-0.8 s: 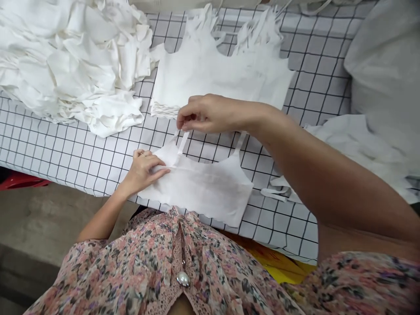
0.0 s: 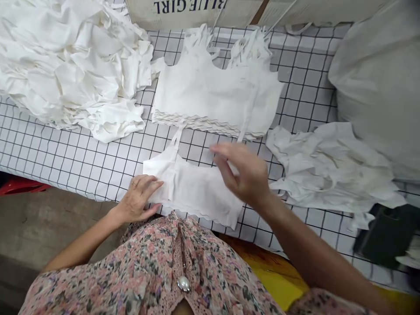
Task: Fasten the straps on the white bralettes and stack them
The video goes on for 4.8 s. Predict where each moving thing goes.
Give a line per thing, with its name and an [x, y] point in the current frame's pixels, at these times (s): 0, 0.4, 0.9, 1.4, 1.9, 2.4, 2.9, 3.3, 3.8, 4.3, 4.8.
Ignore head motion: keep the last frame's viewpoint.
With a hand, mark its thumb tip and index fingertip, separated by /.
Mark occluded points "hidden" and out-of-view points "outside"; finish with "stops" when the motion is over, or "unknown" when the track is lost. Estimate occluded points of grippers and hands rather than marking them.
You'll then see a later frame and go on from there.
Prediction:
white bralette with thin straps: [194, 187] [196, 191] [197, 199] [197, 199] [199, 192] [200, 194] [200, 194] [197, 193] [208, 207] [207, 206] [198, 194]
left hand: [159, 202]/[162, 183] [139, 192]/[150, 191] [144, 196]/[147, 197] [160, 173]/[168, 160] [179, 123]/[173, 125] [169, 145]/[178, 133] [191, 158]/[208, 148] [232, 121]/[236, 118] [245, 152]/[245, 154] [246, 174]/[233, 167] [205, 177]/[205, 171]
right hand: [214, 159]/[206, 152] [232, 218]/[235, 215] [236, 224]/[234, 219] [209, 224]/[219, 197] [171, 212]/[163, 184] [169, 211]/[162, 183] [257, 103]/[250, 106] [233, 80]/[244, 80] [257, 133]/[242, 136] [231, 174]/[227, 168] [235, 173]/[234, 175]

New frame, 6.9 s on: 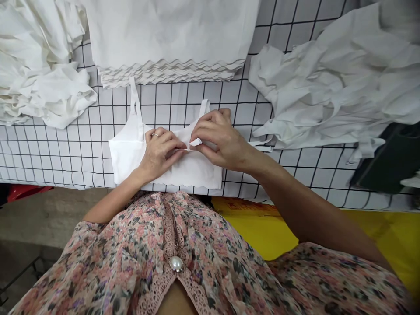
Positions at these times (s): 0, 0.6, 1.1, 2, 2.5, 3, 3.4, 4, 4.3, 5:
left hand: [186, 149]/[185, 149] [186, 149]/[184, 149] [186, 150]/[183, 151] [187, 152]/[184, 152] [185, 149]/[181, 148] [185, 147]/[179, 144] [183, 146]/[178, 145] [182, 146]/[178, 141] [182, 143]/[180, 130] [118, 164]/[108, 151]
right hand: [194, 143]/[188, 147] [194, 142]/[190, 147] [194, 144]/[189, 148] [186, 147]/[186, 148] [203, 101]/[202, 108] [200, 107]/[211, 99] [215, 71]/[211, 78] [216, 68]/[205, 71] [213, 68]/[204, 71] [217, 159]/[222, 168]

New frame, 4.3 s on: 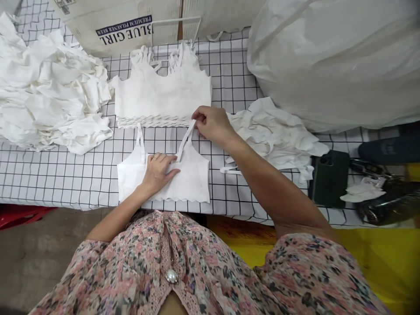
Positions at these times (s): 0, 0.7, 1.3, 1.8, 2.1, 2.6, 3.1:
left hand: [178, 168]/[176, 158] [124, 184]/[118, 172] [153, 189]/[134, 166] [166, 188]/[151, 161] [153, 188]/[131, 162] [151, 189]/[131, 164] [135, 181]/[123, 162]
right hand: [197, 120]/[191, 120] [208, 183]/[213, 191] [188, 196]/[204, 173] [172, 192]/[185, 166] [192, 195]/[212, 172] [190, 193]/[212, 169] [250, 160]/[248, 153]

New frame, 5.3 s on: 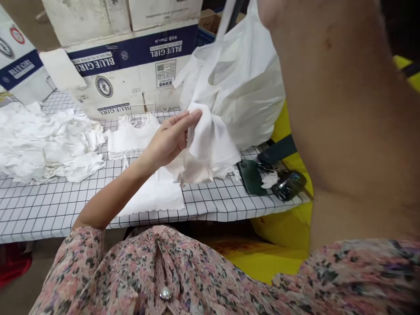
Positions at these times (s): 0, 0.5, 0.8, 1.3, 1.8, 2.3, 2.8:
white bralette with thin straps: [210, 143] [155, 96] [142, 103] [141, 131] [136, 139] [175, 148] [151, 135]
left hand: [200, 109]/[211, 116] [103, 68]/[127, 69] [100, 79]/[121, 85] [102, 110]/[114, 113] [117, 107]/[125, 108] [115, 125]/[111, 116] [152, 138]/[154, 134]

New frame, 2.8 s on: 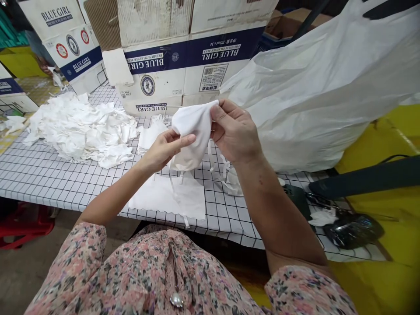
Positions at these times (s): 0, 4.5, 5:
white bralette with thin straps: [193, 133] [189, 129] [177, 102]
left hand: [196, 136]/[195, 132] [138, 147]/[138, 145] [142, 81]/[130, 75]
right hand: [213, 104]/[206, 114] [229, 86]/[229, 81] [216, 81]/[227, 80]

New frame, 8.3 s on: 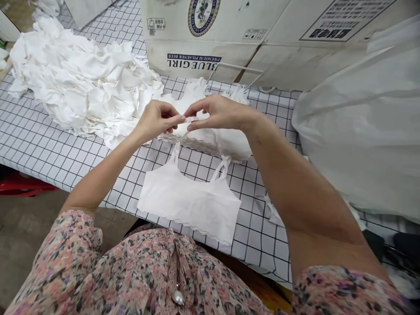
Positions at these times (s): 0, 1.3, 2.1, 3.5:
left hand: [185, 119]/[180, 124] [179, 203]/[176, 201] [175, 157]/[178, 159] [185, 144]/[183, 148]
right hand: [183, 130]/[181, 124] [182, 155]/[183, 153] [190, 164]/[192, 163] [192, 180]/[191, 186]

